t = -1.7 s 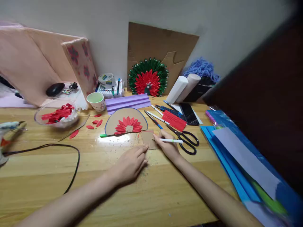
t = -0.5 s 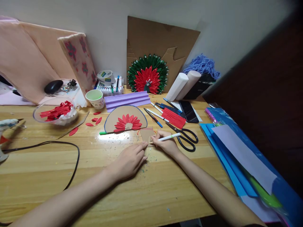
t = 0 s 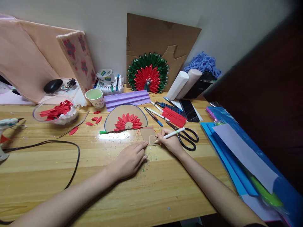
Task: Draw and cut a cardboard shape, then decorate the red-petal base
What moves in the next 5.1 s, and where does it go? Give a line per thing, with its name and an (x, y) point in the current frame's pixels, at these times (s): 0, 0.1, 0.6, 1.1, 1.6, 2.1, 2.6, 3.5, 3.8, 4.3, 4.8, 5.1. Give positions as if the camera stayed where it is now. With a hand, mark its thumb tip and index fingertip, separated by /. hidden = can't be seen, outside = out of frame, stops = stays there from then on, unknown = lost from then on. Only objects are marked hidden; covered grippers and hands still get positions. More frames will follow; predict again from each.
white marker pen: (171, 134) (171, 135) (171, 134) (171, 134) (171, 134) (171, 134) (172, 134) (171, 135) (167, 137) (167, 140) (167, 141) (169, 141)
right hand: (156, 134)/(163, 140) (155, 135)/(162, 141) (156, 136)/(164, 141) (156, 133)/(163, 140) (155, 132)/(162, 139) (156, 131)/(161, 139) (157, 132)/(163, 139) (156, 131)/(159, 132) (156, 134)/(156, 132) (154, 138)/(156, 139) (154, 138)/(157, 138) (156, 138)/(160, 138)

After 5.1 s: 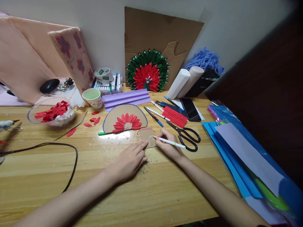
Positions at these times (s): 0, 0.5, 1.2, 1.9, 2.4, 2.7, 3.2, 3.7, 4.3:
white marker pen: (170, 143) (174, 142) (168, 142) (169, 143) (170, 144) (172, 142) (173, 137) stops
right hand: (156, 139)/(160, 139) (159, 140)/(164, 141) (154, 139)/(156, 140) (155, 144)/(157, 144) (157, 148)/(158, 147) (159, 147)/(160, 146) (157, 135)/(160, 137) (156, 134)/(161, 141) (157, 139)/(164, 142)

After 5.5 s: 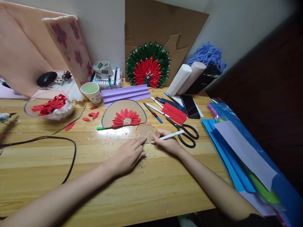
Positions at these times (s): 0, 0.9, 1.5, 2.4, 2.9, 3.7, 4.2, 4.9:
white marker pen: (169, 136) (174, 134) (172, 133) (174, 132) (169, 135) (173, 133) (171, 135) (168, 136)
right hand: (152, 137)/(159, 142) (157, 129)/(163, 137) (155, 130)/(160, 137) (157, 130)/(165, 136) (153, 132)/(157, 135) (157, 132)/(163, 135) (155, 129)/(158, 130) (151, 130)/(157, 133)

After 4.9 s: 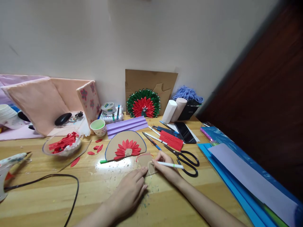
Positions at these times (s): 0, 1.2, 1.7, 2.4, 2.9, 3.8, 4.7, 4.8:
right hand: (152, 159)/(157, 162) (154, 159)/(161, 165) (155, 162)/(162, 166) (157, 162)/(163, 166) (156, 164)/(163, 167) (154, 157)/(161, 164) (154, 161)/(156, 161) (155, 161)/(158, 162)

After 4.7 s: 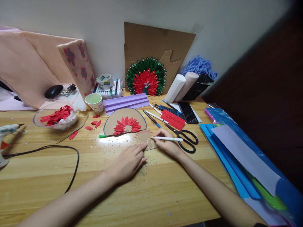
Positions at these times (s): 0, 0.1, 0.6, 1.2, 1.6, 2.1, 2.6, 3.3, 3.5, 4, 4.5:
right hand: (153, 138)/(155, 138) (154, 138)/(157, 139) (156, 140)/(158, 140) (156, 139)/(160, 140) (153, 140)/(155, 141) (153, 142)/(154, 142) (154, 147)/(156, 147) (154, 146)/(157, 146) (153, 140)/(155, 140) stops

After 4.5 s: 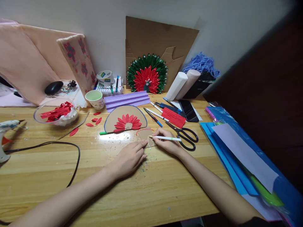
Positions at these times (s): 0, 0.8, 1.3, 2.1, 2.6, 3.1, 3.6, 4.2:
white marker pen: (166, 138) (172, 136) (175, 134) (162, 140) stops
small cardboard piece: (146, 137) (147, 137) (145, 143) stops
bundle of hot glue sticks: hidden hidden hidden outside outside (2, 181) outside (4, 153)
left hand: (146, 157)/(148, 152) (145, 155)/(146, 154) (131, 137)/(131, 133) (37, 186)/(57, 163) (37, 178)/outside (22, 186)/(11, 187) outside/(8, 222) (59, 164)/(69, 157)
right hand: (153, 137)/(154, 138) (157, 137)/(161, 139) (161, 129)/(161, 130) (127, 146)/(124, 141) (95, 167)/(92, 166) (79, 171)/(75, 174) (66, 169)/(71, 172) (2, 163)/(22, 152)

